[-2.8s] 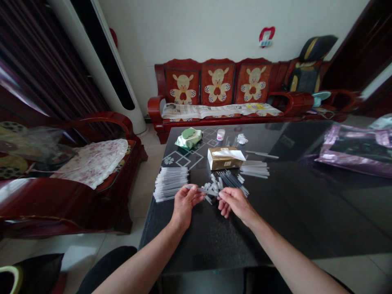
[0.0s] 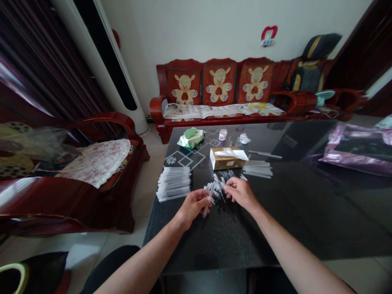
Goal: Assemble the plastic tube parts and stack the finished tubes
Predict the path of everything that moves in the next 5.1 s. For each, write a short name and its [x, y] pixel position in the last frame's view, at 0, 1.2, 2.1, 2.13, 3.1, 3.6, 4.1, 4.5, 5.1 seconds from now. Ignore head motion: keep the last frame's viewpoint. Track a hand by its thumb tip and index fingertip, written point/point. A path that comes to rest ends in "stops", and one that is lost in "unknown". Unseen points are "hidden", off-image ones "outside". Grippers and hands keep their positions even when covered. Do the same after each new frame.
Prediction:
translucent plastic pen tube: [209, 199] [217, 202] [213, 200] [213, 200] [205, 193] [205, 192] [206, 193] stops
left hand: [213, 198]/[214, 197] [217, 204]/[221, 203] [216, 200]/[216, 200] [216, 200]/[216, 200] [199, 183]/[201, 185] [198, 183]/[201, 184] [197, 185]/[201, 182] [197, 186]/[200, 183] [204, 191]/[207, 192]
right hand: [223, 187]/[226, 189] [228, 183]/[229, 183] [228, 181]/[224, 184] [227, 182]/[224, 186] [214, 202]/[217, 211] [216, 199]/[213, 200] [214, 199]/[214, 206] [215, 197]/[214, 208] [216, 197]/[218, 207]

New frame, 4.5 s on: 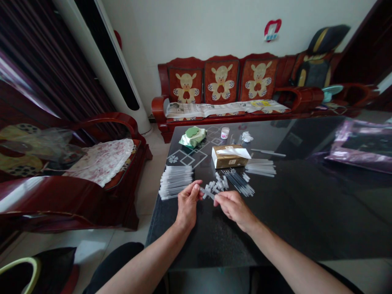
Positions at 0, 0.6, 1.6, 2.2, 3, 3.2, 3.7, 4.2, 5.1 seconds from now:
translucent plastic pen tube: [208, 193] [209, 194] [178, 184] [181, 179] hidden hidden hidden hidden hidden
thin black pen refill: hidden hidden hidden hidden hidden [247, 182] [218, 191] [212, 199] [213, 200]
left hand: [199, 185]/[202, 182] [206, 190]/[209, 190] [174, 185]/[176, 183] [180, 181]/[183, 178] [208, 197]/[214, 196] [207, 197]/[213, 196] [210, 192]/[211, 188] [207, 187]/[210, 194] [208, 189]/[211, 197]
right hand: [217, 195]/[216, 207] [218, 195]/[220, 206] [225, 190]/[223, 196] [250, 180]/[248, 184] [256, 188]/[254, 190] [256, 188]/[255, 190] [233, 203]/[233, 204] [260, 168]/[257, 166] [253, 150]/[257, 154]

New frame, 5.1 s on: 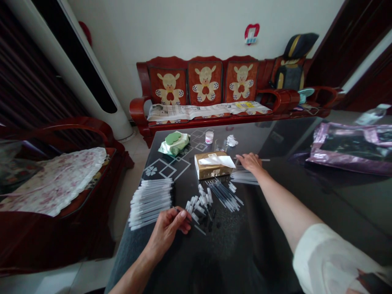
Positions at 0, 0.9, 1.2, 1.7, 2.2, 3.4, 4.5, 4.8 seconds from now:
translucent plastic pen tube: hidden hidden hidden hidden hidden [249, 178] [223, 193] [200, 224]
thin black pen refill: [194, 224] [196, 228] [195, 227] [195, 229] [196, 229] [197, 230] [197, 233] [199, 229]
frosted plastic tube: [260, 159] [264, 167] [265, 171] [267, 176] [268, 179] hidden hidden hidden
left hand: [186, 212]/[191, 220] [189, 215]/[193, 223] [189, 215]/[193, 222] [190, 216]/[194, 223] [191, 216]/[195, 224] [192, 218]/[196, 224] [188, 215]/[194, 223] [190, 219]/[196, 227]
right hand: [238, 156]/[242, 158] [241, 165]/[245, 163] [242, 168]/[246, 166] [243, 173]/[247, 170] [244, 172]/[245, 169] [260, 180]/[257, 178] [227, 199]/[226, 199] [203, 224]/[202, 225]

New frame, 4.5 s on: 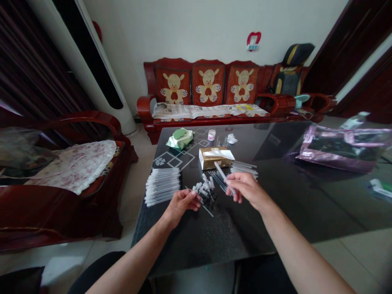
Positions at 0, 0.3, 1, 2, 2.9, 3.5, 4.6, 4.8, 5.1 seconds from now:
translucent plastic pen tube: [224, 177] [206, 200] [184, 187] [176, 182] [187, 188] [190, 189] stops
thin black pen refill: [203, 206] [204, 203] [203, 187] [203, 196] hidden hidden hidden hidden hidden
left hand: [196, 192]/[200, 200] [198, 194]/[202, 201] [182, 184]/[184, 180] [179, 182]/[166, 170] [186, 186]/[187, 184] [186, 186]/[186, 185] [189, 186]/[189, 186] stops
right hand: [228, 181]/[226, 182] [208, 200]/[206, 202] [214, 193]/[216, 200] [213, 202]/[217, 210] [221, 188]/[216, 187] [216, 203]/[219, 204] [208, 196]/[209, 195] stops

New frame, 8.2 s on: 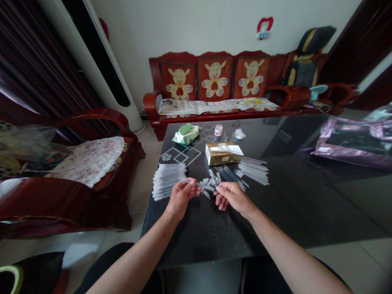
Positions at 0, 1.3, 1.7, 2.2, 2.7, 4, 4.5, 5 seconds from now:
translucent plastic pen tube: [201, 185] [201, 185] [190, 182] [192, 187] stops
left hand: [195, 181]/[196, 181] [194, 181]/[195, 181] [187, 176]/[189, 178] [190, 177]/[194, 182] stops
right hand: [217, 186]/[216, 194] [217, 185]/[215, 193] [226, 186]/[225, 189] [230, 190]/[229, 192] [223, 191]/[222, 193] [243, 176]/[239, 174] [225, 183]/[220, 179] [237, 180]/[234, 181]

